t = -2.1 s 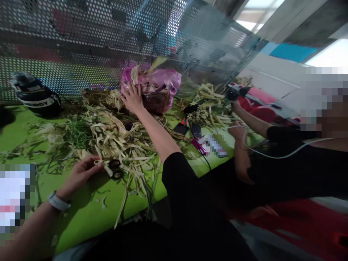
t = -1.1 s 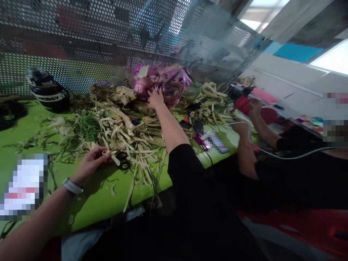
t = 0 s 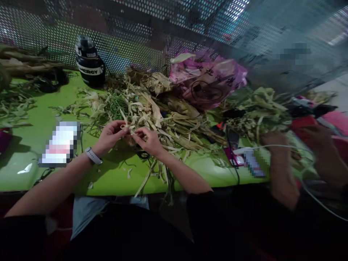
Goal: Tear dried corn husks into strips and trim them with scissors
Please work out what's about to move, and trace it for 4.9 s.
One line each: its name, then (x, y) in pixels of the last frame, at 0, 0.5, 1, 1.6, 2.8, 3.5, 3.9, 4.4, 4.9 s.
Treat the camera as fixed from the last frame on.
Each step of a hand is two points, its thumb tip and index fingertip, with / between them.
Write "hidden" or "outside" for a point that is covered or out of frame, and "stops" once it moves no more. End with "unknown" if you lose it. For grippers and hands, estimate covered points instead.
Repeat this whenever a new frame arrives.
pale dried corn husk piece: (129, 130) (128, 132) (128, 133) (132, 135) (130, 130) (132, 134) (132, 134) (133, 136) (136, 143)
left hand: (130, 130)/(128, 125) (129, 131)/(128, 124) (130, 131)/(127, 125) (130, 140)/(134, 132) (130, 132)/(127, 128) (132, 136)/(127, 131) (133, 138)/(129, 134) (133, 142)/(133, 139) (136, 149)/(137, 150)
right hand: (134, 136)/(135, 134) (134, 139)/(134, 138) (133, 140)/(132, 140) (134, 136)/(134, 138) (137, 135)/(133, 130) (133, 137)/(136, 127) (134, 134)/(139, 123) (134, 135)/(137, 136) (134, 136)/(137, 137)

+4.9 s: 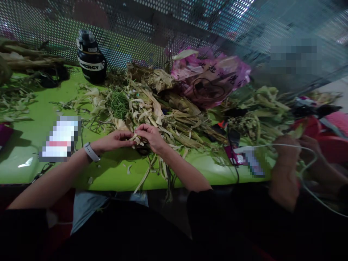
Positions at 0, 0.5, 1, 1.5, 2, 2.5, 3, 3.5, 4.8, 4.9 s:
pale dried corn husk piece: (136, 139) (136, 143) (133, 136) (135, 134) (133, 131) (129, 130) (129, 126) (134, 136) (133, 125) (133, 126)
left hand: (136, 145)/(137, 146) (136, 153)/(132, 155) (135, 144)/(136, 142) (136, 139)/(133, 142) (135, 133)/(134, 134) (134, 135)/(130, 130) (132, 131)/(131, 131) (140, 144)/(135, 148) (131, 130)/(131, 125) (132, 130)/(132, 127)
right hand: (135, 132)/(138, 133) (133, 134)/(136, 135) (137, 131)/(141, 138) (139, 126)/(143, 134) (138, 129)/(143, 137) (136, 132)/(137, 138) (140, 127)/(140, 131) (135, 131)/(135, 132) (134, 132)/(135, 121) (135, 132)/(135, 121)

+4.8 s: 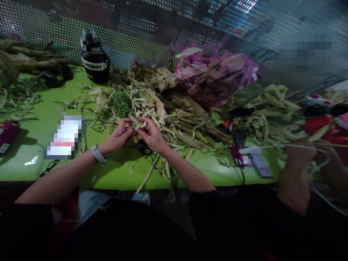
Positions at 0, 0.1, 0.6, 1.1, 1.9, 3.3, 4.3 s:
pale dried corn husk piece: (136, 125) (136, 125) (136, 128) (135, 127) (137, 130) (138, 136) (137, 135)
left hand: (134, 130)/(134, 125) (135, 130)/(135, 126) (135, 131)/(136, 128) (136, 134)/(139, 131) (136, 132)/(141, 128) (139, 137)/(140, 137) (139, 136)/(136, 142)
right hand: (137, 131)/(138, 120) (137, 131)/(138, 120) (138, 133)/(136, 126) (139, 132)/(136, 126) (139, 133)/(137, 126) (144, 125)/(148, 134) (141, 128)/(145, 139)

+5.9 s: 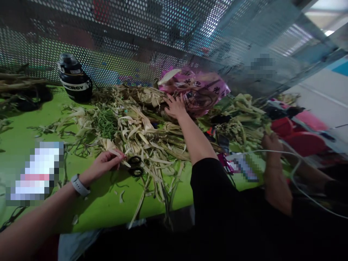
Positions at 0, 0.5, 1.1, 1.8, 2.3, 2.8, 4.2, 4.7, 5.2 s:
pale dried corn husk piece: (121, 159) (113, 148) (117, 148) (117, 149) (118, 152) (123, 160) (119, 157) (119, 148) (112, 149)
left hand: (125, 158)/(123, 161) (117, 150)/(119, 146) (119, 152)/(121, 148) (118, 150)/(120, 146) (119, 151)/(117, 150) (127, 165)/(126, 167) (113, 155)/(115, 152) (116, 156)/(120, 147) (114, 151)/(117, 147)
right hand: (166, 109)/(165, 99) (155, 119)/(158, 106) (161, 107)/(167, 103) (141, 133)/(138, 134) (123, 153)/(130, 158) (123, 152)/(130, 159) (122, 156)/(126, 161) (123, 148)/(124, 152) (119, 157)/(117, 155)

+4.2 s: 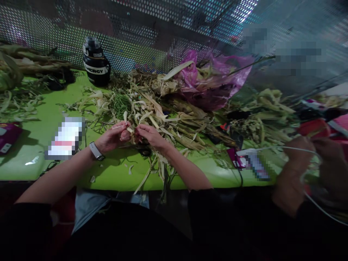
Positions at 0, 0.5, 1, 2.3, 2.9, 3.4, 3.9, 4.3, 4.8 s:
pale dried corn husk piece: (132, 131) (132, 125) (126, 124) (109, 111) (116, 114) (131, 130) (130, 128) (134, 127) (116, 107)
left hand: (128, 127)/(129, 127) (130, 131)/(133, 124) (128, 126)/(131, 124) (108, 107)/(115, 115) (117, 113)/(123, 119) (132, 133)/(125, 139) (130, 128)/(121, 137) (129, 124)/(131, 130) (112, 109)/(112, 111)
right hand: (135, 130)/(138, 136) (136, 125)/(136, 130) (132, 132)/(130, 132) (140, 129)/(143, 129) (140, 127)/(141, 126) (152, 117)/(152, 111) (141, 123)/(141, 123) (138, 135)/(137, 134) (140, 128)/(143, 131)

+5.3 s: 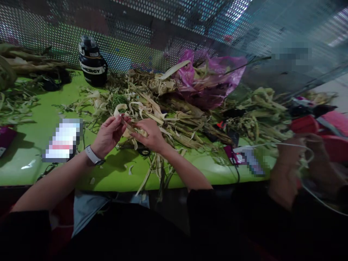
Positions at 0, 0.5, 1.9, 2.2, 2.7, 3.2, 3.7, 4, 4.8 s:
pale dried corn husk piece: (122, 113) (122, 122) (123, 121) (127, 116) (140, 121) (138, 130) (134, 130) (132, 125) (107, 110)
black-handled scissors: (142, 149) (142, 149) (142, 149) (142, 149) (142, 149) (142, 149) (143, 145) (162, 141) (141, 138)
narrow corn husk strip: hidden hidden (156, 136) (177, 124) (176, 108) (176, 114) (176, 114) (176, 114) hidden
left hand: (120, 116)/(120, 117) (132, 127)/(129, 125) (128, 120)/(123, 122) (130, 115)/(127, 118) (146, 119)/(141, 122) (143, 132)/(140, 133) (139, 132)/(134, 134) (135, 126)/(134, 127) (116, 109)/(115, 110)
right hand: (135, 131)/(134, 127) (134, 133)/(133, 136) (158, 148)/(157, 148) (181, 132)/(181, 133) (183, 119)/(181, 117) (162, 147)/(161, 147) (150, 147)/(146, 139) (176, 140)/(170, 139) (133, 143)/(140, 141)

